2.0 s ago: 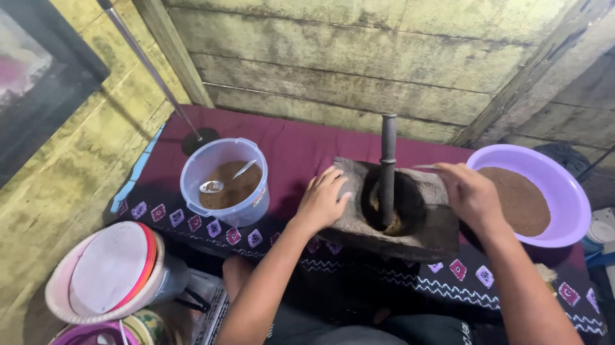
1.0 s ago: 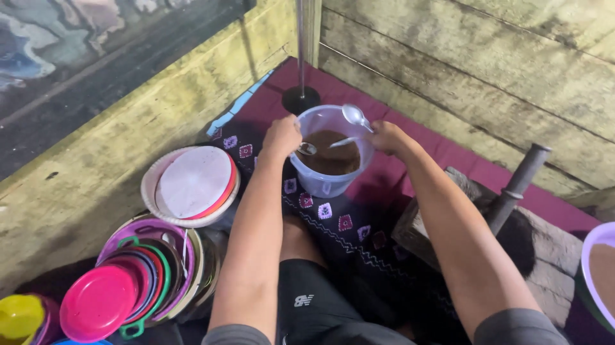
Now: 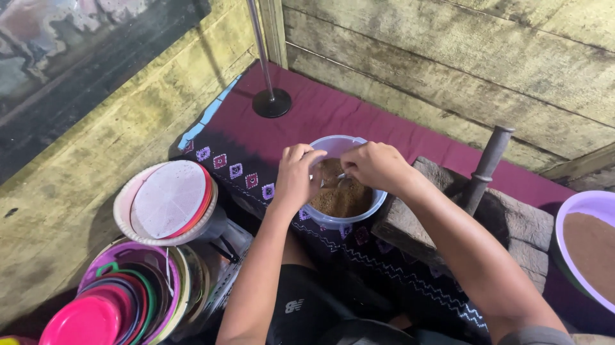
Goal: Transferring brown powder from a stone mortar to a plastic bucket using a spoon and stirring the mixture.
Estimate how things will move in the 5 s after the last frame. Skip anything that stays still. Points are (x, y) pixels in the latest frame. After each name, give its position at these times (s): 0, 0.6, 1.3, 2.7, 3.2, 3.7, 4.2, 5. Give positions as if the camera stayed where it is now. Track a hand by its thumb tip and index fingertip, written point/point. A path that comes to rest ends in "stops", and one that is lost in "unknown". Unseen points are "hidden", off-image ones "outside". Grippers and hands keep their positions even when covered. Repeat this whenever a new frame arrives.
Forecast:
left hand: (316, 169)/(324, 156) (330, 181)/(334, 165) (326, 175)/(324, 177) (318, 150)/(319, 149) (315, 152)/(316, 153) (322, 165)/(320, 168) (333, 161)/(334, 160) (336, 159)/(335, 160)
right hand: (349, 172)/(351, 171) (364, 169)/(364, 170) (358, 166)/(360, 164) (338, 178)/(340, 178) (354, 169)/(360, 173) (356, 169)/(361, 171) stops

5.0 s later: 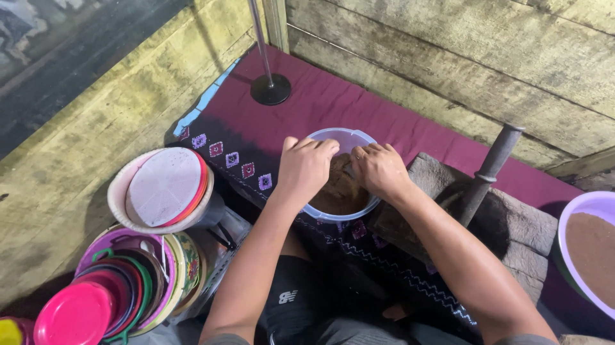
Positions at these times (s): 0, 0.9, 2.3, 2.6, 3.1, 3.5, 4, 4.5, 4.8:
metal spoon: (349, 167) hidden (336, 169) (335, 169) (317, 179) (340, 191) (344, 193) (344, 146) (336, 152)
left hand: (332, 152)/(332, 153) (307, 148)/(307, 150) (304, 145)/(306, 149) stops
right hand: (356, 160)/(360, 161) (347, 177)/(350, 179) (324, 172)/(319, 169) (326, 168)/(319, 175) (321, 173)/(313, 177) (344, 180)/(338, 189) (342, 184)/(342, 195) (342, 145)/(336, 148) (333, 154)/(336, 150)

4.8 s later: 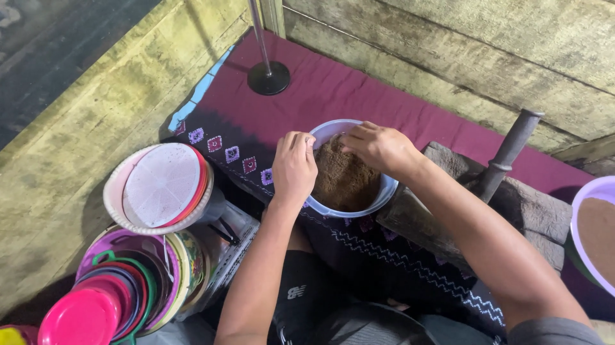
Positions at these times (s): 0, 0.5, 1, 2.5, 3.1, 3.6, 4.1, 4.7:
metal spoon: (344, 146) (341, 164) (338, 182) (341, 143) (353, 147) (362, 149) hidden hidden
left hand: (309, 138)/(311, 147) (312, 140)/(314, 146) (316, 140)/(317, 142) (316, 139)/(317, 137) (318, 139)/(319, 139) (324, 143)/(325, 142) (351, 174)/(347, 176) (337, 147)/(334, 146)
right hand: (341, 147)/(343, 143) (355, 148)/(357, 146) (339, 183)/(334, 182) (345, 159)/(340, 150) (372, 167)/(378, 170) (368, 143)/(368, 141) (365, 145)/(368, 144) (367, 146)/(369, 146)

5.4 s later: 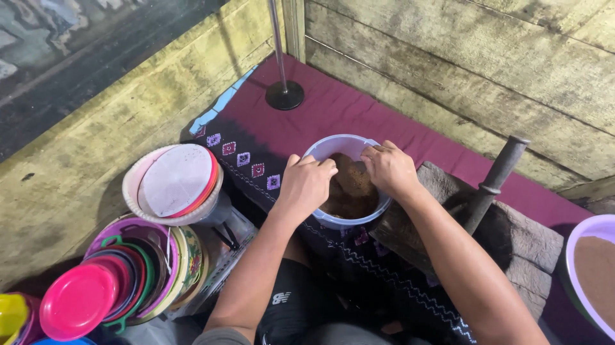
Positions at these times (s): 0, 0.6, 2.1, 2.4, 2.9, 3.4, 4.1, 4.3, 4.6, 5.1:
metal spoon: hidden hidden (360, 164) (353, 153) hidden hidden (340, 198) (346, 178) (342, 182) (333, 190)
metal spoon: hidden hidden (338, 177) (331, 164) (320, 142) hidden hidden hidden (310, 144) (312, 142)
left hand: (333, 171)/(331, 171) (339, 166)/(335, 169) (340, 172)/(338, 170) (330, 152)/(328, 149) (327, 151)/(327, 153) (326, 148)/(327, 154) stops
right hand: (365, 160)/(368, 161) (366, 161)/(369, 161) (364, 159)/(368, 159) (362, 157)/(361, 155) (366, 164)/(371, 169) (355, 159)/(361, 162) (348, 195)/(347, 191) (356, 176)/(358, 173) (342, 159)/(346, 160) (354, 192)/(341, 190)

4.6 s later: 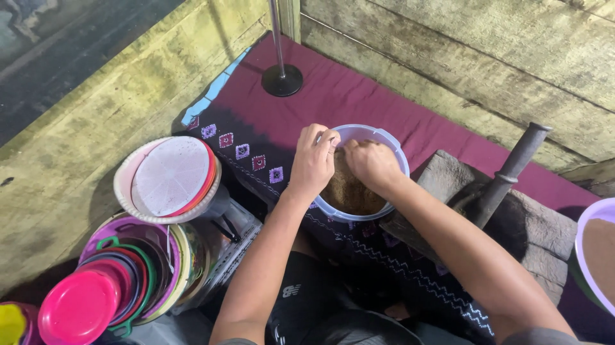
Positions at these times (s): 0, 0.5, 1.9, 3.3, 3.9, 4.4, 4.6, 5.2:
metal spoon: (353, 177) (346, 188) hidden (353, 191) (336, 178) (379, 140) (366, 150) hidden
right hand: (351, 152)/(354, 152) (369, 189)/(355, 188) (354, 172)/(355, 168) (348, 174)/(354, 185) (341, 160)/(339, 165) (384, 136)/(381, 136) (382, 154)/(371, 150) (360, 161)/(362, 163)

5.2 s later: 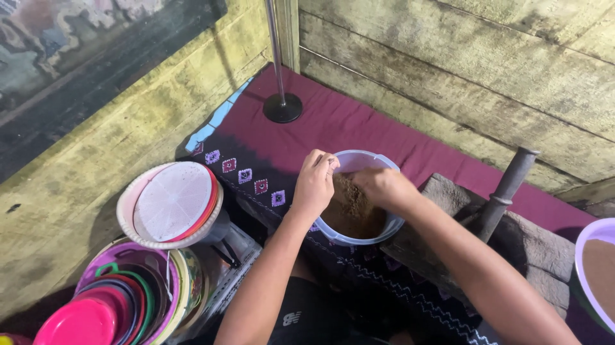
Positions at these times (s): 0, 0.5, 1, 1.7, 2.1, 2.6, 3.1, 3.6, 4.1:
metal spoon: hidden hidden hidden (371, 186) (377, 200) (370, 189) (364, 177) (356, 200) hidden
right hand: (359, 185)/(361, 187) (375, 187)/(369, 182) (377, 182)/(380, 182) (388, 194)/(379, 187) (380, 196)/(381, 192) (374, 186)/(372, 185) (372, 180)/(371, 177) (368, 199)/(363, 195) (376, 194)/(376, 197)

